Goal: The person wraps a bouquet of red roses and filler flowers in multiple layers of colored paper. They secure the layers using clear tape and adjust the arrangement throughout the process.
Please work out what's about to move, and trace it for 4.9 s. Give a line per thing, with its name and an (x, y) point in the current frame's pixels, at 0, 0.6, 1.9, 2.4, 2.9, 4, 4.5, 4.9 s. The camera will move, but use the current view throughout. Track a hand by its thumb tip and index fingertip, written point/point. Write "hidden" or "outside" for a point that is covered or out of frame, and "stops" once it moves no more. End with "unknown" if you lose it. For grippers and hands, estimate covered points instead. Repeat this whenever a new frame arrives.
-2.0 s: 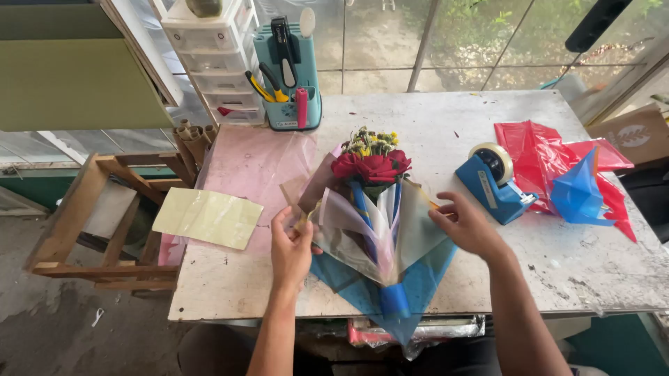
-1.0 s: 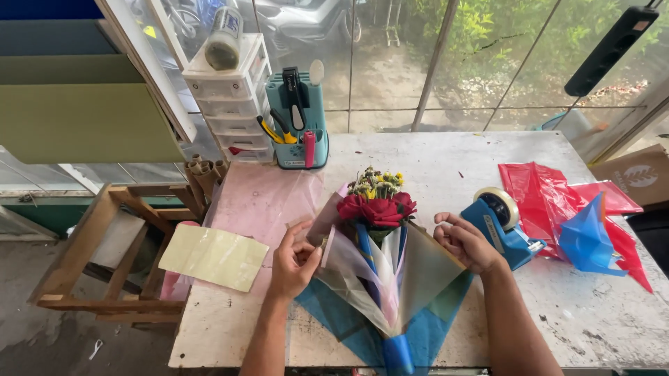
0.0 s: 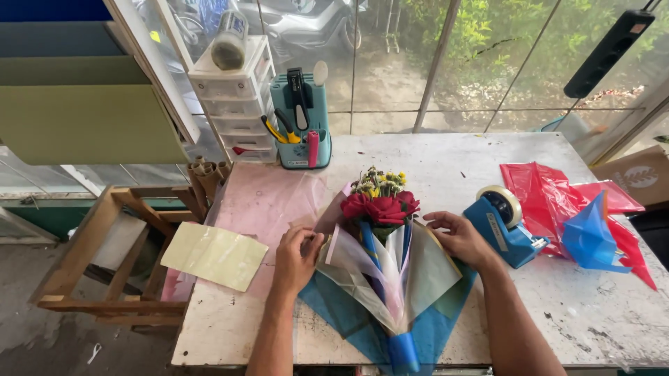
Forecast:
paper-wrapped bouquet of red roses and filler flowers: (383, 244) (383, 242) (383, 247) (386, 251) (386, 251) (385, 254) stops
left hand: (321, 236)/(314, 235) (316, 237)/(308, 241) (313, 237)/(308, 234) (295, 232)/(295, 229) (323, 264)/(312, 254) (399, 341)/(372, 304) (380, 337)/(371, 309) outside/(388, 346)
right hand: (430, 233)/(423, 220) (433, 223)/(428, 213) (427, 227)/(427, 206) (470, 218)/(467, 209) (533, 223)/(537, 230) (536, 262)/(539, 267) (546, 287)/(542, 289) (446, 361)/(440, 342)

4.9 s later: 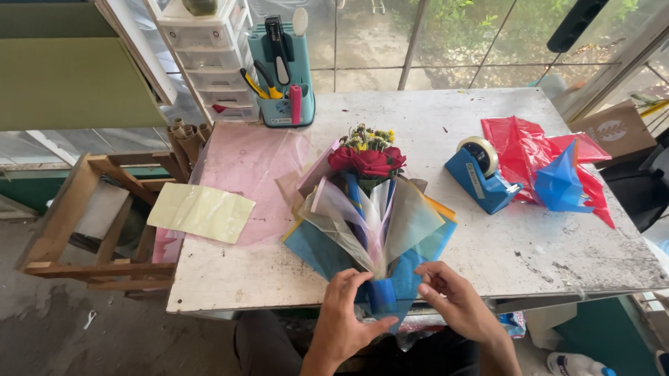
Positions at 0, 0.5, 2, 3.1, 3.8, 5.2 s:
left hand: (391, 317)/(368, 275) (389, 313)/(368, 291) (388, 271)/(362, 262) (370, 270)/(367, 271) (369, 267)/(364, 271) (372, 262)/(366, 267)
right hand: (422, 290)/(417, 274) (392, 297)/(406, 259) (400, 277)/(399, 271) (379, 275)/(383, 270) (390, 268)/(394, 266) (392, 261)/(395, 263)

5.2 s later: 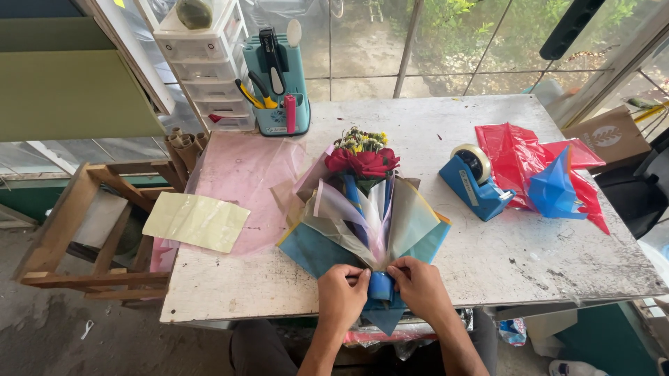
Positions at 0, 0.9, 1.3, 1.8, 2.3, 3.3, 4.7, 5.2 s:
paper-wrapped bouquet of red roses and filler flowers: (368, 197) (368, 198) (367, 200) (367, 198) (366, 198) (370, 194) (377, 196) (413, 148)
left hand: (369, 269)/(363, 274) (369, 274)/(355, 273) (371, 273)/(367, 277) (371, 273)/(371, 274) (369, 268)/(365, 257) (311, 157)/(304, 152) (349, 153)/(356, 152) (313, 175)/(329, 162)
right hand: (389, 268)/(392, 270) (395, 271)/(396, 268) (383, 275)/(389, 276) (387, 268)/(388, 283) (380, 267)/(390, 259) (372, 254)/(374, 244) (371, 259)/(373, 252) (387, 231)/(391, 233)

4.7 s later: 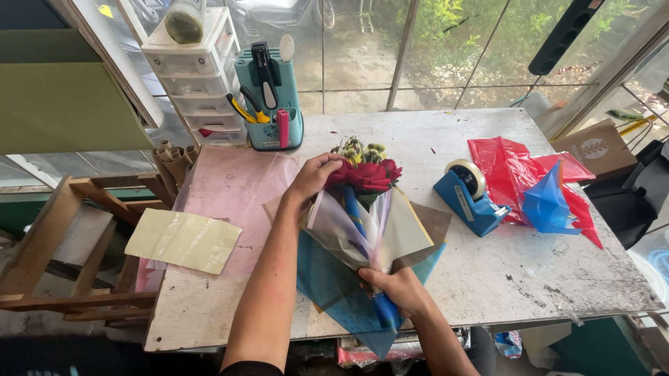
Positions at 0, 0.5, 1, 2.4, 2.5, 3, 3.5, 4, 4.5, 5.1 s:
paper-wrapped bouquet of red roses and filler flowers: (367, 208) (401, 160) (404, 157) (377, 179) (372, 167) (367, 169) (373, 137) (368, 126) (381, 148) (387, 130)
left hand: (339, 165)/(345, 164) (303, 188)/(318, 175) (396, 288)/(389, 284) (377, 268)/(376, 263) (379, 267)/(379, 261) (385, 269)/(385, 270) (379, 240)/(379, 232) (380, 207)/(383, 206) (379, 208)/(386, 190) (374, 210)/(379, 215)
right hand: (362, 271)/(364, 264) (377, 242)/(381, 245) (370, 237)/(375, 239) (358, 264)/(362, 237) (364, 260)/(366, 236) (369, 260)/(374, 252) (366, 232)/(373, 219) (405, 182)/(387, 181) (424, 193)/(430, 177) (417, 188)/(420, 153)

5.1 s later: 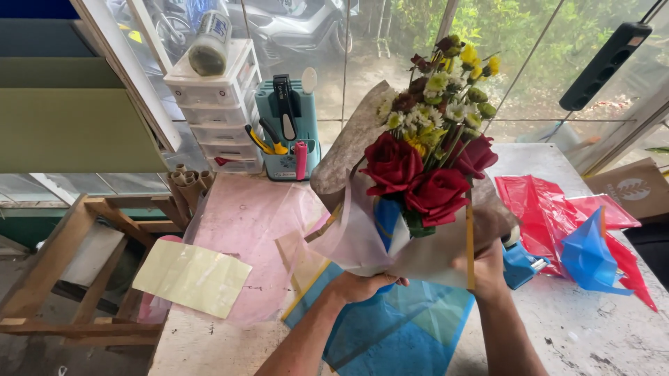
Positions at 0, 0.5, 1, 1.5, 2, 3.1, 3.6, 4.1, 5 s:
left hand: (398, 275)/(402, 279) (396, 282)/(404, 286) (395, 279)/(401, 278) (393, 278)/(401, 279) (390, 281)/(399, 283) (391, 277)/(398, 262) (392, 275)/(398, 267) (392, 278)/(396, 270) (390, 277)/(398, 275)
right hand: (452, 263)/(455, 218) (463, 234)/(507, 181) (484, 198)/(493, 202) (484, 187)/(479, 181) (475, 239)/(483, 194) (524, 242)/(527, 251) (545, 266)/(544, 273) (543, 275)/(534, 278) (527, 294)/(534, 285)

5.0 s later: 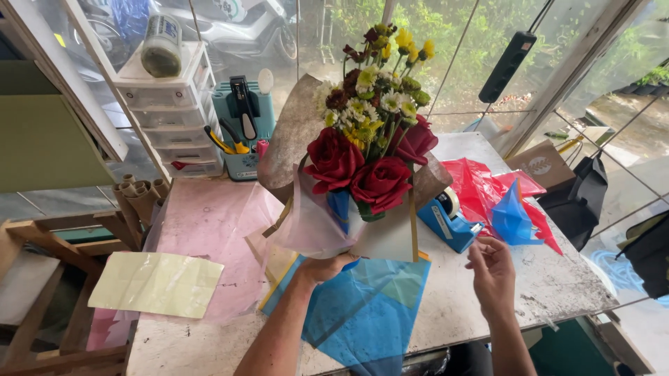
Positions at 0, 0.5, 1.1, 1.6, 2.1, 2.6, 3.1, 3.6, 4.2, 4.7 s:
left hand: (360, 251)/(366, 248) (361, 249)/(363, 243) (363, 250)/(364, 239) (363, 248)/(366, 232) (361, 249)/(358, 247) (360, 246)/(362, 238) (360, 248)/(362, 239) (360, 248)/(362, 242) (362, 252)/(363, 238) (358, 252)/(357, 243)
right hand: (473, 248)/(477, 240) (409, 209)/(469, 187) (421, 192)/(424, 180) (410, 186)/(415, 169) (403, 183)/(418, 157) (424, 176)/(421, 155) (428, 174)/(419, 164) (421, 178)/(417, 173) (417, 181)/(417, 167) (414, 174)/(429, 153)

